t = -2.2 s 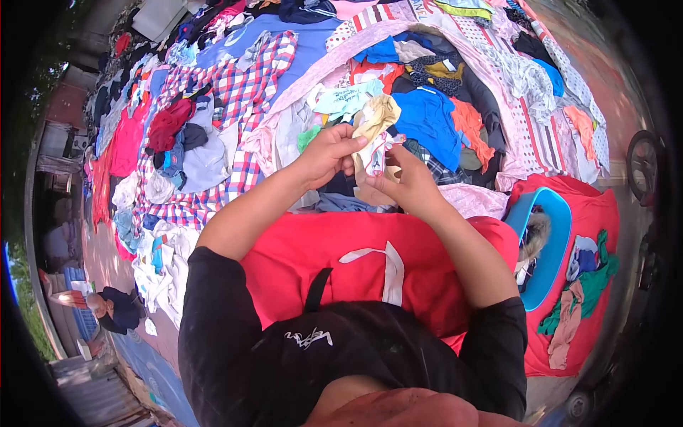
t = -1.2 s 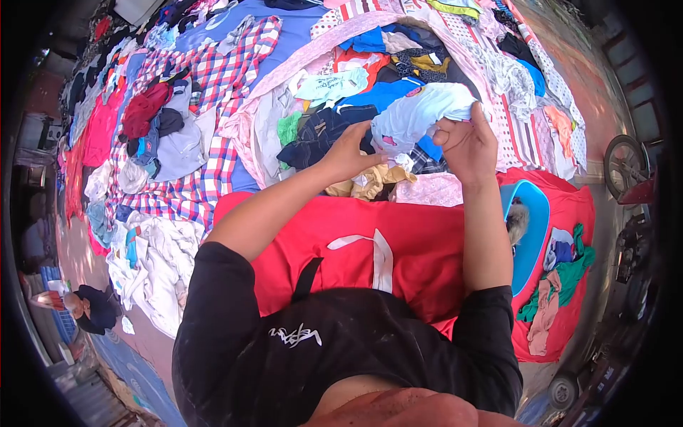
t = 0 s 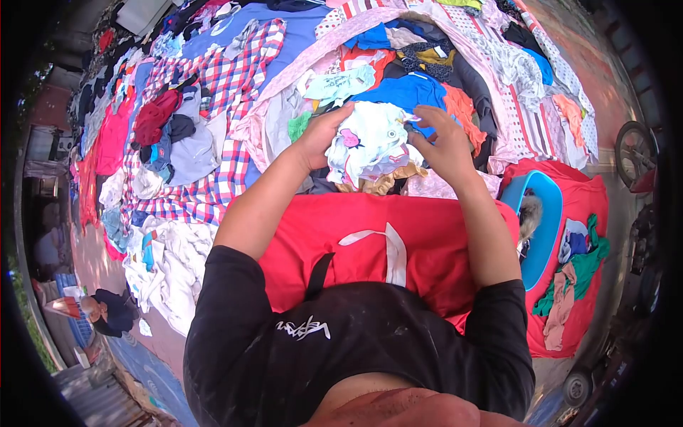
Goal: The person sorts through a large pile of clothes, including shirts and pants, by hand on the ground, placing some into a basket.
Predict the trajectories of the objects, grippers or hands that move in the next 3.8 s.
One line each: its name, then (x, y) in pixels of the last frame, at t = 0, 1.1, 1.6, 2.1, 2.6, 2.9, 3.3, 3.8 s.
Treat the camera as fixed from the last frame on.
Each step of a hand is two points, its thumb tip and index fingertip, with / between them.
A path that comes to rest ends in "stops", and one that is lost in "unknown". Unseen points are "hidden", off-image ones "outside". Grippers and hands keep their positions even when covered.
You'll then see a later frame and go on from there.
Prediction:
light blue patterned garment: (371, 141) (400, 134) (386, 192) hidden hidden hidden hidden hidden
dark blue jeans: (323, 171) (323, 171) (323, 171) (323, 171) (352, 144) (347, 135) (347, 94) (453, 103)
left hand: (355, 105)/(377, 111) (357, 114)/(373, 115) (388, 203)/(380, 197) outside/(225, 3) (317, 147)/(320, 145) (319, 134)/(314, 130) (342, 60)/(344, 68) (356, 52)/(387, 59)
right hand: (414, 136)/(417, 112) (461, 94)/(440, 96) (395, 168)/(396, 155) (405, 178)/(405, 157) (400, 171)/(399, 150) (400, 172)/(401, 152) (390, 161)/(400, 117) (435, 117)/(419, 116)

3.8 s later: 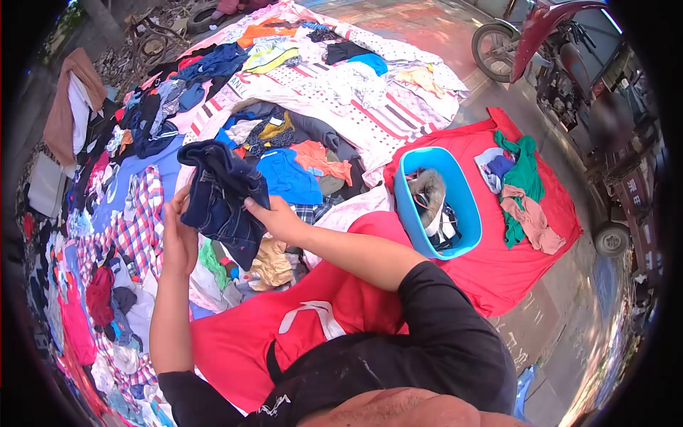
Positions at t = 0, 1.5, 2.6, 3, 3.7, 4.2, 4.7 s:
pale yellow garment: (271, 264) (271, 264) (271, 264) (271, 264) (271, 264) (270, 260) (243, 244)
dark blue jeans: (224, 197) (232, 226) (249, 270) (305, 192) (376, 136) stops
left hand: (165, 203)/(193, 188) (207, 233)/(209, 226) (230, 246)/(227, 230) (227, 237)/(223, 227) (241, 245)/(246, 248) (251, 260)/(247, 260) (230, 220)/(230, 223)
right hand: (246, 204)/(241, 208) (251, 192)/(248, 189) (248, 259)/(263, 255) (319, 134)/(326, 136) (299, 199)/(297, 191) (265, 205)/(269, 202) (263, 206)/(268, 197)

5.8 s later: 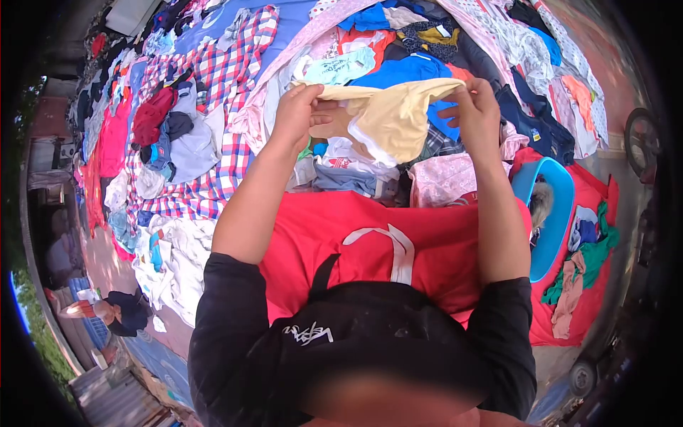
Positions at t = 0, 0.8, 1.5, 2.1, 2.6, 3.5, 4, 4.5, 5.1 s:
pale yellow garment: (393, 117) (365, 176) (559, 96) (560, 125) stops
plain white garment: (355, 122) (355, 122) (355, 122) (355, 122) (344, 116) (151, 206) hidden hidden hidden
white garment with red print: (348, 158) (348, 158) (348, 158) (348, 158) (348, 158) (348, 158) (348, 158) (367, 154) (249, 121)
left hand: (320, 87)/(324, 89) (376, 148)/(370, 153) (375, 138)/(378, 126) (355, 172)/(351, 169) (354, 135)/(350, 133) (78, 233)/(82, 230) (282, 142)/(280, 142) (357, 142)/(350, 147) (166, 133)/(177, 125)
right hand: (459, 86)/(458, 89) (390, 174)/(383, 138) (567, 112)/(578, 115) (417, 136)/(424, 118) (433, 126)/(438, 117) (418, 147)/(422, 129) (406, 147)/(410, 130) (416, 140)/(422, 125) (415, 147)/(420, 128)

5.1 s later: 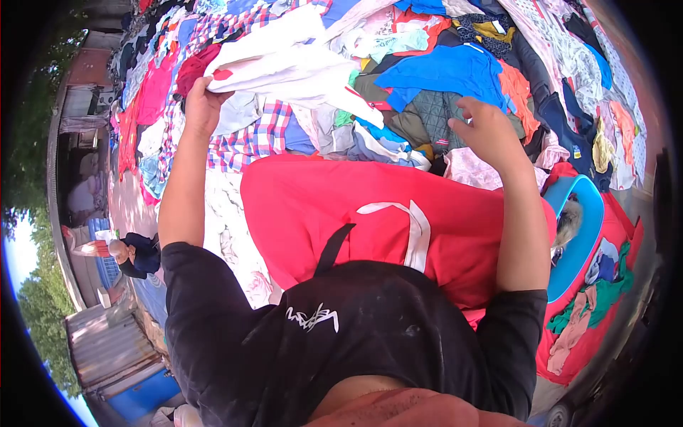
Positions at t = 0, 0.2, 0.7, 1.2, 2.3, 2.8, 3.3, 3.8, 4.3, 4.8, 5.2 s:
white garment with red print: (290, 66) (172, 144) hidden hidden hidden hidden hidden hidden hidden hidden hidden
small light green garment: (346, 107) (346, 107) (346, 107) (343, 86) (434, 136) (384, 154) hidden hidden hidden hidden hidden
bright blue sweatshirt: (450, 75) (450, 75) (450, 75) (450, 75) (450, 75) (450, 75) (450, 75) (450, 75) (467, 74) (404, 87) (487, 110)
left hand: (209, 76)/(220, 70) (129, 190)/(134, 182) (302, 113)/(302, 115) (345, 108)/(340, 108) (425, 156)/(432, 109) (381, 150)/(387, 149) (347, 84)/(342, 85) (417, 90)/(410, 80) (434, 51)/(433, 50) outside (411, 88)/(461, 114)
right hand: (454, 124)/(462, 107) (456, 127)/(464, 109) (443, 126)/(451, 110) (451, 125)/(457, 109) (428, 133)/(440, 139) (436, 135)/(441, 122) (450, 126)/(454, 109) (448, 130)/(453, 117) (453, 125)/(469, 99) (440, 73)/(422, 67) (521, 58)/(479, 46)

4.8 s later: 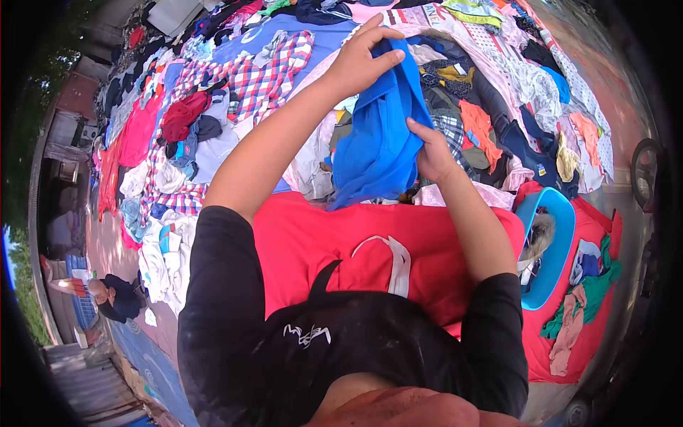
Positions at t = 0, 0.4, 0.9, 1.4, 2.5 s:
bright blue sweatshirt: (379, 133) (451, 146) (433, 144) (275, 128) (165, 92)
left hand: (400, 54)/(397, 37) (386, 133)/(428, 151) (373, 131)/(383, 131) (256, 113)/(277, 114) (194, 125)/(191, 129)
right hand: (409, 119)/(393, 115) (474, 96)/(439, 92) (475, 96)/(455, 100) (438, 124)/(442, 123) (421, 149)/(425, 134)

